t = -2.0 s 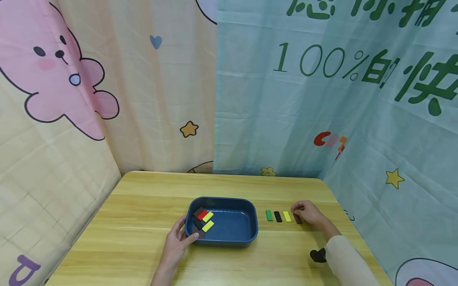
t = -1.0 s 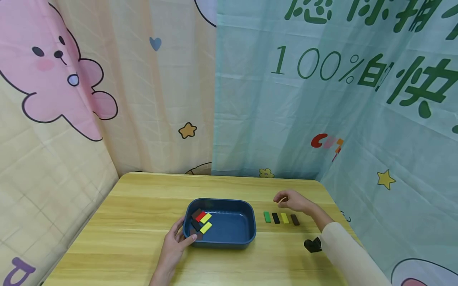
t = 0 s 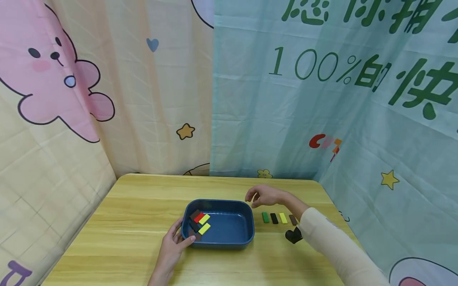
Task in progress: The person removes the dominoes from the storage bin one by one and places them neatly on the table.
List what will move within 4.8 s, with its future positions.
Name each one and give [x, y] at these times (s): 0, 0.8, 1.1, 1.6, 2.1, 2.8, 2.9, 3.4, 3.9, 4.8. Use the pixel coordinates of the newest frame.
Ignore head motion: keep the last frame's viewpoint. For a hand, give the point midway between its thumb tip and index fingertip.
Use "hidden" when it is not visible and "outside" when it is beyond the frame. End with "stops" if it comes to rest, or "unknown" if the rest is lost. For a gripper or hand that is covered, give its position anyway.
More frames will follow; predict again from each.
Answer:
yellow domino: [204, 229] [204, 229] [204, 229] [204, 229] [203, 229] [207, 225] [208, 222] [215, 218] [225, 213] [236, 209]
right hand: [247, 206] [228, 212] [216, 215] [204, 226] [202, 231] [207, 228] [208, 226] [213, 222] [223, 217] [233, 210]

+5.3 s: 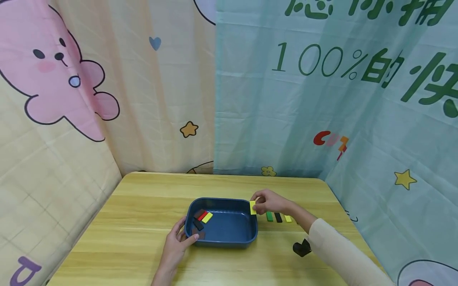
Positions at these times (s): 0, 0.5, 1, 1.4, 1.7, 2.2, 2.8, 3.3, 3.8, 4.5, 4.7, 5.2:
yellow domino: [253, 207] [265, 216] [271, 230] stops
right hand: [250, 207] [263, 216] [269, 230] [268, 230] [269, 232] [270, 232] [268, 225] [265, 220] [255, 212] [238, 212] [233, 211] [223, 207]

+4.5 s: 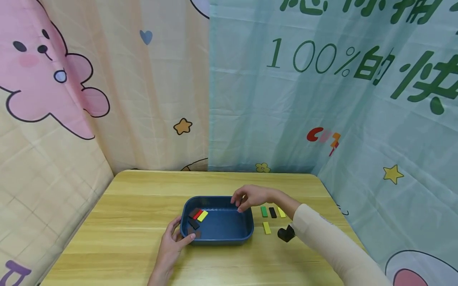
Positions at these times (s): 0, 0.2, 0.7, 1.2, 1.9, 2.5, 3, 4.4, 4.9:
black domino: [193, 224] [193, 224] [193, 224] [193, 224] [193, 224] [193, 224] [194, 224] [198, 225] [203, 225]
right hand: [233, 209] [229, 207] [219, 204] [210, 206] [199, 215] [194, 222] [191, 223] [194, 226] [196, 224]

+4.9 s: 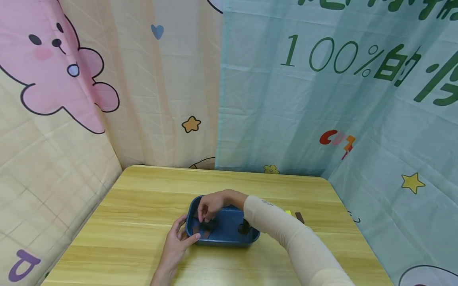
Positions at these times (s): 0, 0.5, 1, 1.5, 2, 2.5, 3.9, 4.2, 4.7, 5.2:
black domino: [208, 226] [210, 223] [215, 215] [226, 210] [238, 210] [247, 210] [273, 223] [277, 226] [285, 232] [286, 232]
right hand: [201, 224] [204, 220] [209, 211] [220, 207] [232, 207] [241, 208] [269, 220] [274, 223] [282, 229] [282, 229]

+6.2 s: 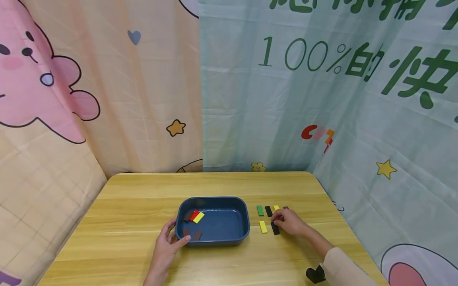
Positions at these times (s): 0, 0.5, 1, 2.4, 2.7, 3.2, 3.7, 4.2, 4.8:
right hand: [272, 223] [271, 216] [265, 208] [228, 206] [218, 208] [201, 219] [194, 234] [197, 238] [195, 232]

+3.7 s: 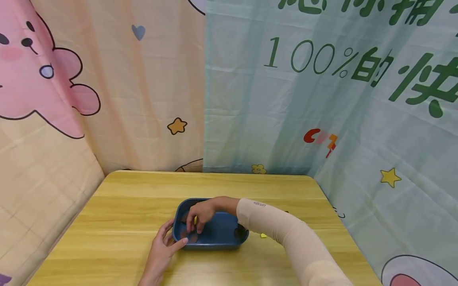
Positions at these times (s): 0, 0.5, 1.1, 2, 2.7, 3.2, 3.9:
brown domino: [194, 238] [194, 238] [193, 235] [196, 228] [210, 217] [212, 218] [221, 219]
right hand: [191, 235] [194, 239] [193, 234] [193, 226] [203, 213] [207, 213] [215, 214]

